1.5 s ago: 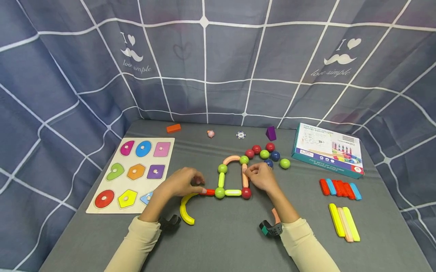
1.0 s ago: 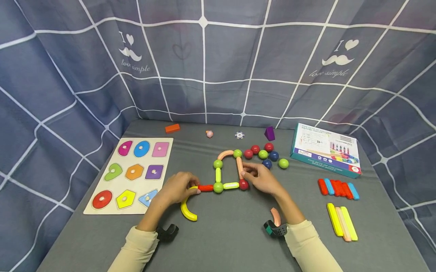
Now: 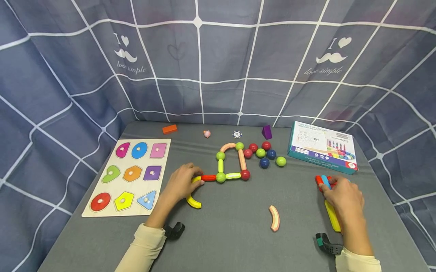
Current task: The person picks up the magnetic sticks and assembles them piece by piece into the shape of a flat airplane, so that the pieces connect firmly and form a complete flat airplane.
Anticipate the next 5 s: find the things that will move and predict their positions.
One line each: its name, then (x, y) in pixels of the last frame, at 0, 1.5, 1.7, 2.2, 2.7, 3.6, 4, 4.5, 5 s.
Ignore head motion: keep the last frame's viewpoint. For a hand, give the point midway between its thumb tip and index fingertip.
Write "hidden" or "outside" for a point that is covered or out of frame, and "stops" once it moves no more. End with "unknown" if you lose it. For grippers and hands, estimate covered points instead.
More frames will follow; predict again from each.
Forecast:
short red magnetic stick: (320, 182) (224, 201) (217, 203) (216, 203) (215, 203) (210, 205) stops
short blue magnetic stick: (326, 181) (326, 181) (326, 181) (326, 181) (326, 181) (326, 181) (315, 182) (315, 182) (320, 185)
left hand: (201, 180) (203, 210) (204, 210) (205, 209) (206, 210) (203, 210) (206, 210) stops
right hand: (327, 185) (218, 205) (212, 207) (210, 208) (213, 206) (305, 177) (317, 181) (316, 180) (277, 168)

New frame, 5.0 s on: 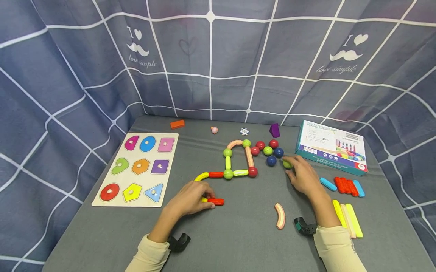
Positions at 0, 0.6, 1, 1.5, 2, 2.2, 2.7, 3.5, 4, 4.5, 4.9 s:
green magnetic ball: (287, 163) (232, 200) stops
short blue magnetic stick: (328, 184) (328, 184) (328, 184) (328, 184) (328, 184) (328, 184) (318, 183) (243, 199) stops
left hand: (213, 204) (213, 204) (214, 204) (215, 205) (226, 201) (228, 204) stops
right hand: (284, 166) (228, 203) (225, 204) (264, 174) (277, 163) (303, 171) (318, 183) (238, 203) (250, 191) (336, 179) (332, 187)

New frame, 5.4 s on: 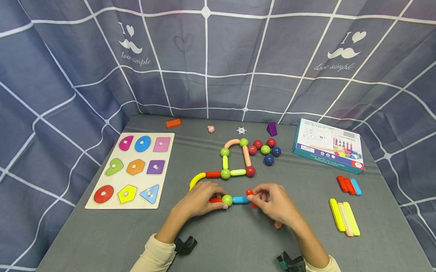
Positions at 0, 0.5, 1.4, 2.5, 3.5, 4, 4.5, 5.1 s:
short red magnetic stick: (252, 199) (231, 217) (227, 216) stops
dark blue magnetic ball: (268, 160) (268, 160) (268, 160) (267, 161) (256, 200) stops
left hand: (226, 204) (226, 203) (227, 203) (227, 204) (228, 204) (236, 203) stops
right hand: (250, 198) (231, 217) (232, 218) (265, 163) (252, 204) stops

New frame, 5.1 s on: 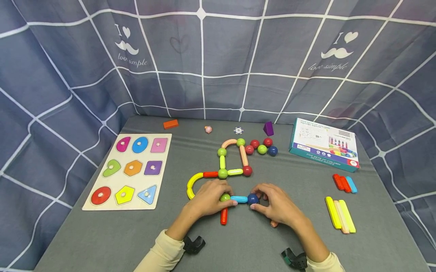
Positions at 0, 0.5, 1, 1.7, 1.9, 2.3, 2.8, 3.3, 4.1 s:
short red magnetic stick: (224, 216) (226, 213) (227, 211) (226, 206) (225, 202) (226, 204) (226, 209) stops
dark blue magnetic ball: (272, 150) (272, 150) (274, 158) (233, 210) (228, 219) (226, 221) (228, 227) stops
left hand: (233, 203) (232, 200) (230, 199) stops
right hand: (250, 204) (261, 174) (270, 158) (230, 214) (224, 225) (223, 227) (224, 235) (245, 202) (332, 187)

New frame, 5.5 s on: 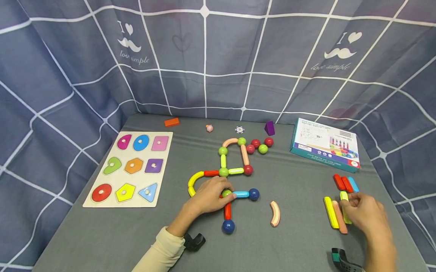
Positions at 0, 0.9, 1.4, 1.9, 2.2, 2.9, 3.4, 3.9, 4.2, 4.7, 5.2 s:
long light green magnetic stick: (345, 206) (263, 212) stops
curved peach magnetic stick: (276, 213) hidden hidden (276, 214) (278, 213) (282, 201) (280, 205) (258, 218) (247, 232) (241, 241) (237, 245)
left hand: (233, 198) (238, 197) (238, 197) (237, 197) (237, 197) (237, 197) (237, 198) (230, 230) stops
right hand: (345, 202) (260, 208) (258, 210) (278, 207) (279, 214) (284, 206) (280, 211) (255, 223) (244, 239) (238, 249) (236, 251)

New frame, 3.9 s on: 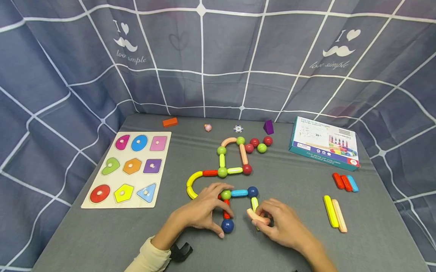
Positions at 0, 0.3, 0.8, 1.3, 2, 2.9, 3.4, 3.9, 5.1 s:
curved peach magnetic stick: (257, 218) (246, 232) (240, 241) (236, 245) (237, 246) (237, 246) (238, 245) stops
green magnetic ball: (262, 148) (262, 148) (262, 148) (262, 148) (261, 149) (267, 178) (262, 200) (260, 228) (255, 241)
left hand: (228, 230) (229, 231) (228, 231) (228, 232) (228, 232) (239, 241) (239, 253) (242, 248) (239, 249)
right hand: (254, 223) (242, 239) (237, 249) (234, 251) (261, 153) (264, 179) (261, 202) (261, 233) (255, 218)

